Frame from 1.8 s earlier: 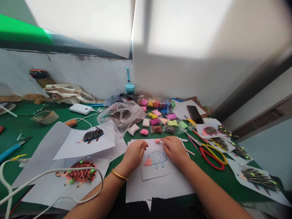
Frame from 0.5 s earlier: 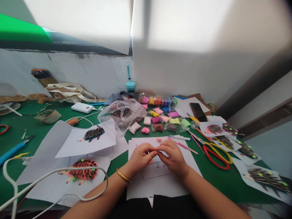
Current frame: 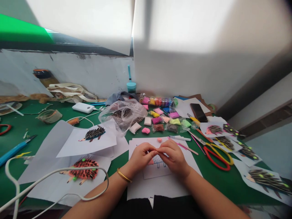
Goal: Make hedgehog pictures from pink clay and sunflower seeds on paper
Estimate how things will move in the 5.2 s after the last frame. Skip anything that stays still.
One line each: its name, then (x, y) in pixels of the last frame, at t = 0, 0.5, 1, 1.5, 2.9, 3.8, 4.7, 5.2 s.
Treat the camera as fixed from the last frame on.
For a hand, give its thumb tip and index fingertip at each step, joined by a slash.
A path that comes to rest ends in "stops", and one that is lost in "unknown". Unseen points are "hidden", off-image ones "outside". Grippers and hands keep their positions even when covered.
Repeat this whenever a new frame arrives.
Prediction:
small paper with blue hedgehog drawing: (158, 164) (158, 164) (158, 164) (158, 164) (159, 157) stops
left hand: (158, 152)/(157, 153) (156, 151)/(154, 155) (151, 148)/(154, 148) (148, 144)/(146, 146) (149, 146)/(146, 148) (147, 145)/(147, 147) (150, 157)/(153, 159) (150, 158)/(154, 159)
right hand: (159, 152)/(156, 151) (158, 153)/(156, 153) (165, 146)/(163, 149) (170, 145)/(168, 145) (170, 143)/(169, 144) (171, 142)/(169, 143) (170, 144)/(168, 145) (170, 144)/(168, 145)

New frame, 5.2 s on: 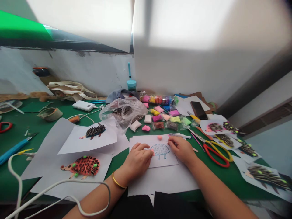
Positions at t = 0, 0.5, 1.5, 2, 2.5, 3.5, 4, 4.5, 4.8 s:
left hand: (151, 155)/(154, 156) (150, 153)/(153, 152) (151, 157)/(155, 157) (142, 143)/(142, 144) (141, 143)/(142, 146) (144, 145)/(147, 146) (155, 150)/(159, 156) (146, 142)/(162, 151) (132, 136)/(153, 136)
right hand: (170, 142)/(168, 142) (170, 142)/(168, 142) (170, 142)/(168, 142) (171, 140)/(170, 140) (171, 140)/(169, 140) (172, 140)/(168, 138) (165, 151)/(160, 147) (156, 157)/(152, 157) (146, 169)/(138, 160)

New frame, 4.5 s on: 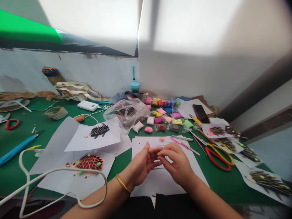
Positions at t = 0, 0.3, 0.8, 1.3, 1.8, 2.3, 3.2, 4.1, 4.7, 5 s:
left hand: (149, 142)/(165, 151) (136, 136)/(157, 136) (137, 137)/(154, 135) (138, 137)/(153, 135) (137, 136)/(153, 134) (138, 135)/(153, 134) (145, 136)/(159, 137) (151, 153)/(152, 152) (148, 154)/(150, 155) (148, 154)/(150, 155)
right hand: (159, 157)/(156, 157) (149, 169)/(142, 159) (147, 189)/(144, 158) (148, 190)/(143, 159) (149, 187)/(143, 157) (147, 183)/(144, 155) (152, 162)/(150, 163) (177, 143)/(173, 139) (175, 144)/(171, 142) (175, 144)/(171, 142)

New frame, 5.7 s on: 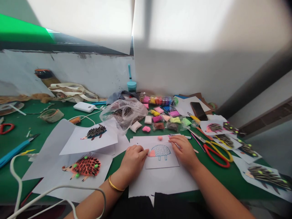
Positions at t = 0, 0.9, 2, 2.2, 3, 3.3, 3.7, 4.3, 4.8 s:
magenta clay packet: (157, 119) (157, 119) (156, 118) (158, 115) (158, 139) (162, 142) (162, 141) (162, 143) (160, 141)
left hand: (145, 155)/(149, 152) (143, 156)/(148, 152) (144, 155)/(148, 148) (145, 154)/(148, 147) (161, 145)/(160, 136) (162, 142)/(161, 137) (157, 141)/(159, 137) (158, 140)/(160, 142) (151, 136)/(152, 138)
right hand: (173, 143)/(168, 142) (175, 141)/(171, 140) (160, 119)/(157, 117) (161, 118)/(159, 115) (158, 148)/(158, 132) (162, 144)/(160, 139) (162, 144)/(159, 138) (160, 145)/(157, 140) (161, 144)/(158, 139)

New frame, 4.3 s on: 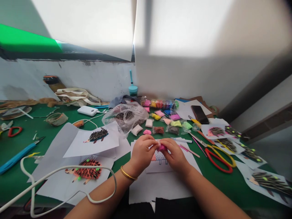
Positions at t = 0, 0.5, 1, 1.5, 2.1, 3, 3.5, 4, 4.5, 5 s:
magenta clay packet: (162, 147) (161, 145) (162, 121) (162, 124) stops
tiny magenta clay piece: hidden (150, 139) (147, 143) (151, 147) (158, 168) (153, 169) (152, 169) (154, 170) (154, 167) (155, 163)
left hand: (158, 144)/(160, 145) (151, 139)/(152, 142) (150, 141)/(150, 146) (153, 146)/(153, 151) (160, 167)/(160, 176) (149, 176)/(152, 173) stops
right hand: (161, 149)/(157, 144) (161, 147)/(159, 142) (163, 123)/(162, 118) (166, 139)/(162, 132) (159, 172)/(158, 171) (161, 179)/(154, 171) (158, 180)/(152, 169) (163, 177)/(158, 172) (163, 176)/(155, 168) (164, 170)/(155, 164)

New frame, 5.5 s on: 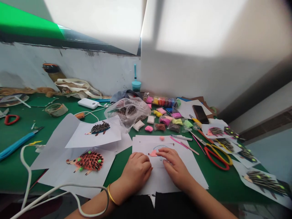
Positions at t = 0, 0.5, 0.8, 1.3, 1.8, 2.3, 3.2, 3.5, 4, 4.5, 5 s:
left hand: (151, 167)/(151, 169) (151, 167)/(150, 169) (151, 167)/(150, 169) (151, 167)/(151, 169) (150, 167)/(152, 165) (150, 168)/(153, 159) (151, 169)/(153, 157) (150, 168)/(153, 158) (149, 168)/(152, 164) (148, 163)/(150, 159) (139, 141)/(139, 141)
right hand: (165, 161)/(156, 154) (158, 164)/(151, 156) (157, 164)/(151, 156) (160, 161)/(153, 153) (158, 162)/(151, 154) (160, 162)/(152, 155) (160, 162)/(153, 155) (160, 162)/(152, 155) (162, 160)/(155, 153) (181, 145)/(178, 141) (177, 136)/(174, 134)

